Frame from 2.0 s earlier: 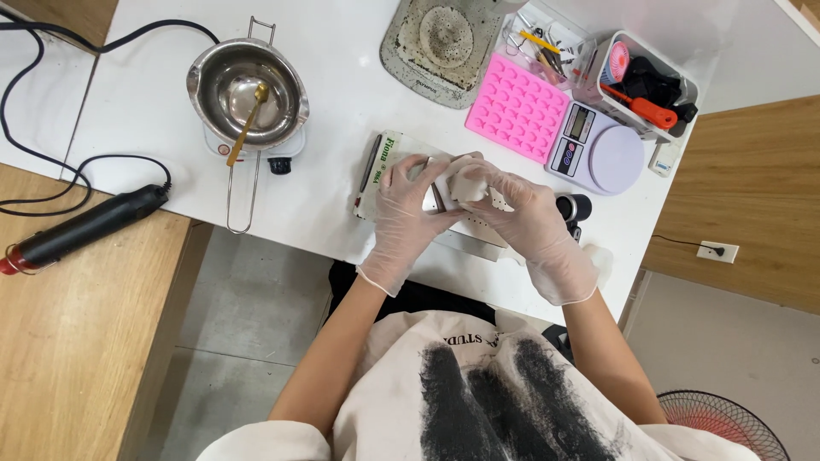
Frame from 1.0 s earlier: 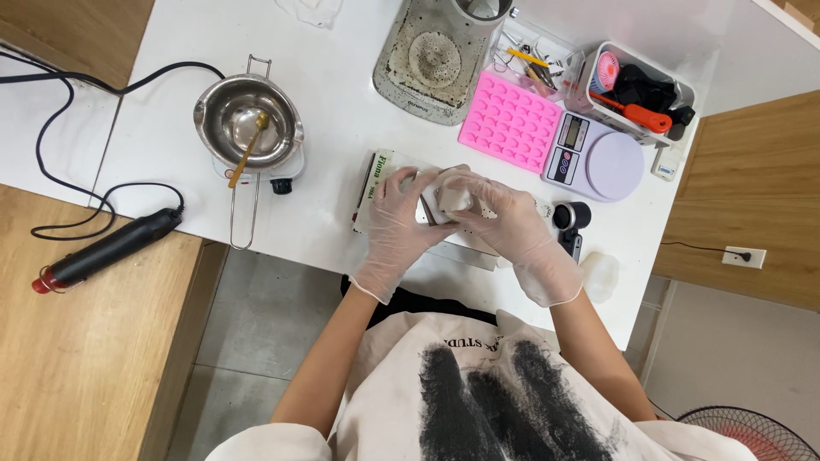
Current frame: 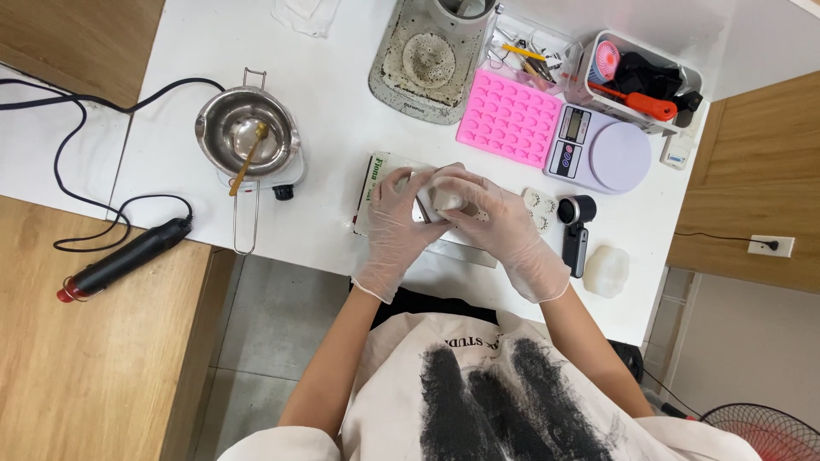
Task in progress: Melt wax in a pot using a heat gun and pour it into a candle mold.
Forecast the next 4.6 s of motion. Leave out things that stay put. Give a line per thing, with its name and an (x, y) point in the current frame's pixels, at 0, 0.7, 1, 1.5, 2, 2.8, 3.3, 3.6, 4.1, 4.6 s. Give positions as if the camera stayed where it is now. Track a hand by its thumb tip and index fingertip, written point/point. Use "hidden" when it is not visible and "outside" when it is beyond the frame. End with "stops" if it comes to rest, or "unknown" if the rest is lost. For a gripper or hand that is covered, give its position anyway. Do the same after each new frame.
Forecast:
small translucent white mold: (446, 197) (446, 198) (444, 198) (446, 198) (449, 202) (460, 203) stops
left hand: (454, 224)/(431, 170) (447, 227)/(433, 175) (441, 227)/(429, 177) (442, 229)/(428, 177) (448, 228)/(434, 177) (469, 232)/(444, 179) (466, 233)/(444, 180) (468, 234)/(444, 180) (470, 235)/(443, 178) (468, 231)/(441, 171)
right hand: (448, 216)/(442, 182) (446, 216)/(450, 179) (447, 215)/(452, 179) (446, 215)/(453, 180) (447, 224)/(445, 186) (460, 224)/(460, 191) (464, 224)/(466, 188) (462, 227)/(463, 192) (463, 225)/(463, 188) (461, 228)/(461, 184)

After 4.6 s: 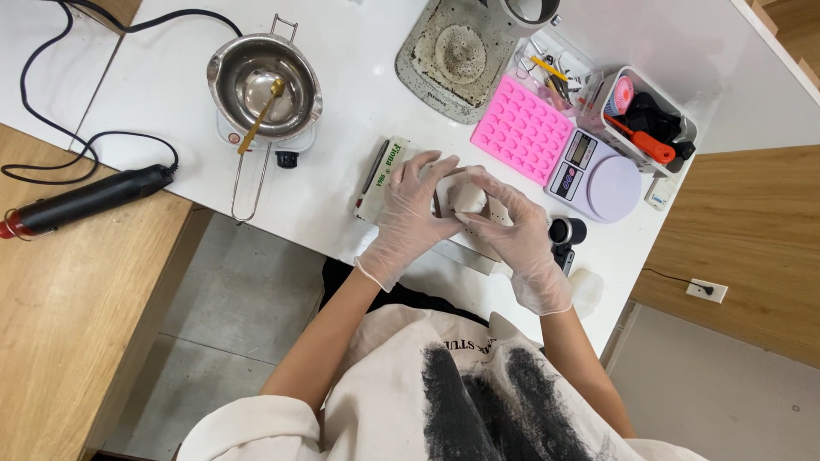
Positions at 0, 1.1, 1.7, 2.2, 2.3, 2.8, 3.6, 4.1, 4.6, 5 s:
left hand: (466, 224)/(454, 159) (469, 220)/(472, 170) (470, 226)/(462, 162) (465, 228)/(457, 168) (464, 229)/(457, 168) (460, 226)/(457, 168) (463, 227)/(453, 159) (457, 223)/(448, 166) stops

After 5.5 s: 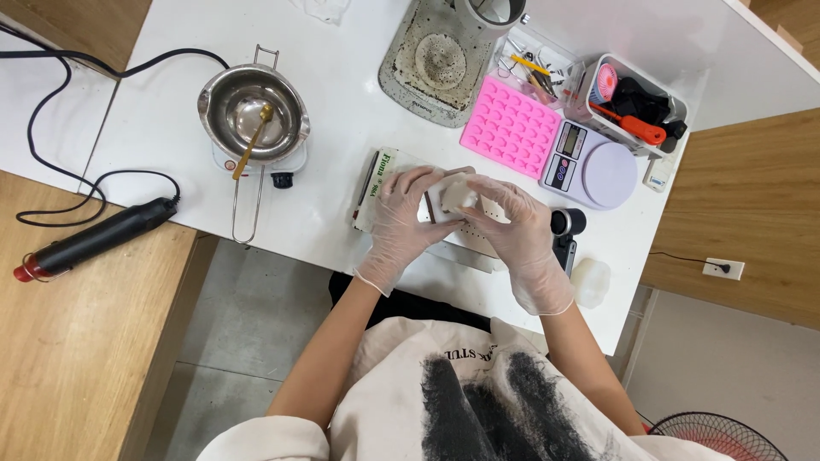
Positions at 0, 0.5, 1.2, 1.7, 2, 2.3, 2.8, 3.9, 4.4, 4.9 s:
steel melting pot: (254, 114) (254, 114) (254, 114) (254, 114) (254, 114) (254, 114) (254, 114) (255, 115) (258, 119) (302, 120)
long gold spoon: (252, 142) (252, 142) (252, 142) (252, 142) (252, 142) (252, 142) (252, 142) (252, 142) (261, 143) (309, 154)
left hand: (458, 227)/(441, 173) (458, 228)/(440, 172) (457, 229)/(438, 174) (458, 231)/(439, 172) (461, 231)/(434, 168) (439, 239)/(405, 168) (207, 188)/(155, 175) (252, 170)/(271, 179) (255, 160)/(277, 190) (299, 169)/(303, 201)

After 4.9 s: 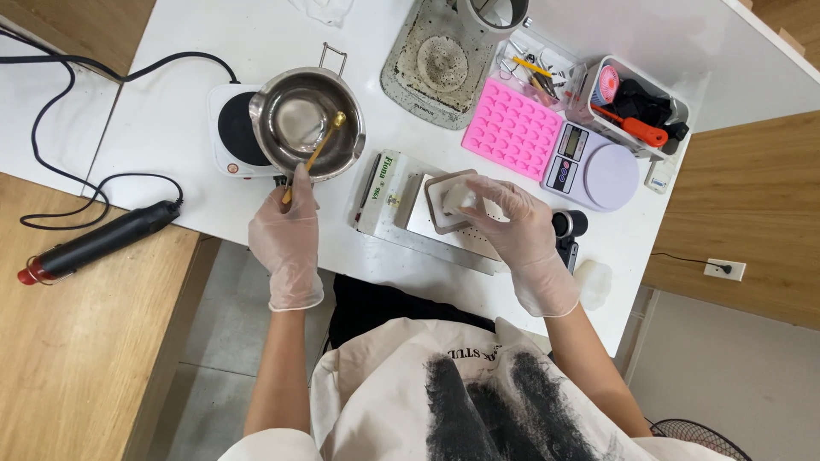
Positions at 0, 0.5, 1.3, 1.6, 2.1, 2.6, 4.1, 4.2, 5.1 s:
steel melting pot: (307, 123) (332, 126) (338, 127) (310, 127) (311, 118) (356, 126) (444, 174) (445, 173) (459, 183)
long gold spoon: (315, 156) (327, 163) (330, 194) (308, 192) (306, 200) (342, 214) hidden hidden hidden
left hand: (304, 172)/(308, 203) (314, 177)/(321, 203) (305, 182)/(330, 206) (280, 183)/(317, 211) (290, 184)/(311, 206) (337, 199)/(339, 212) (422, 242)/(413, 254) (423, 243)/(415, 255) (426, 249)/(416, 257)

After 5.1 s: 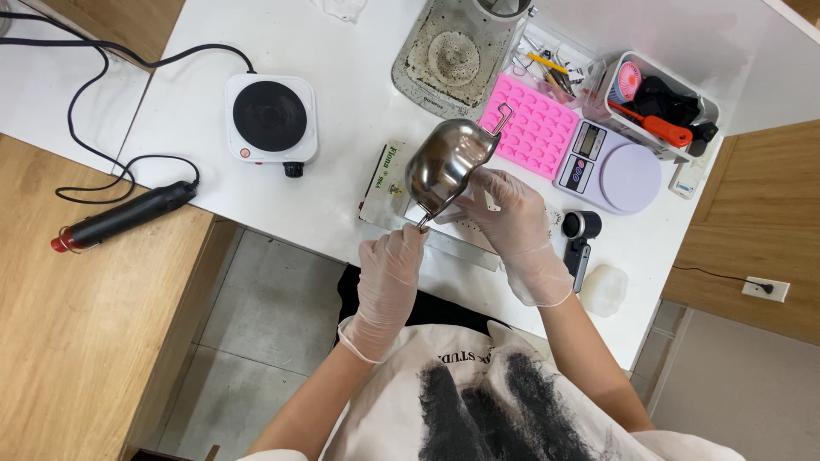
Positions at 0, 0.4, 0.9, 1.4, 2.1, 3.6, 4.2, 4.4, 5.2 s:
left hand: (423, 235)/(412, 241) (420, 238)/(412, 233) (415, 240)/(411, 226) (414, 236)/(409, 225) (409, 239)/(405, 224) (404, 242)/(403, 224) (406, 240)/(401, 225) stops

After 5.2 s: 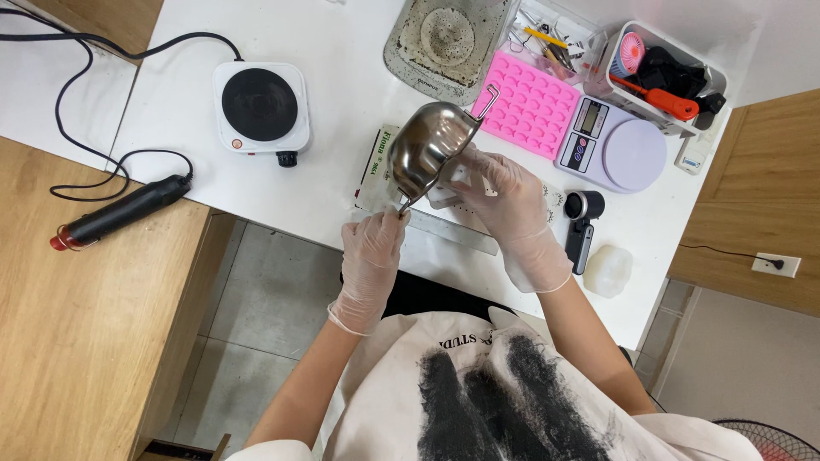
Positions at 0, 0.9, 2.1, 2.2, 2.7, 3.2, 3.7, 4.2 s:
steel melting pot: (433, 149) (438, 148) (246, 94) (242, 91) (238, 87) (255, 95) stops
long gold spoon: hidden hidden (284, 161) (278, 157) (278, 153) (284, 163) (270, 163) (268, 155)
left hand: (405, 220)/(395, 216) (410, 221)/(402, 216) (263, 151)/(276, 168) (255, 143)/(269, 161) (251, 142)/(269, 148) (261, 146)/(278, 158) (241, 154)/(254, 151) (249, 148)/(266, 148)

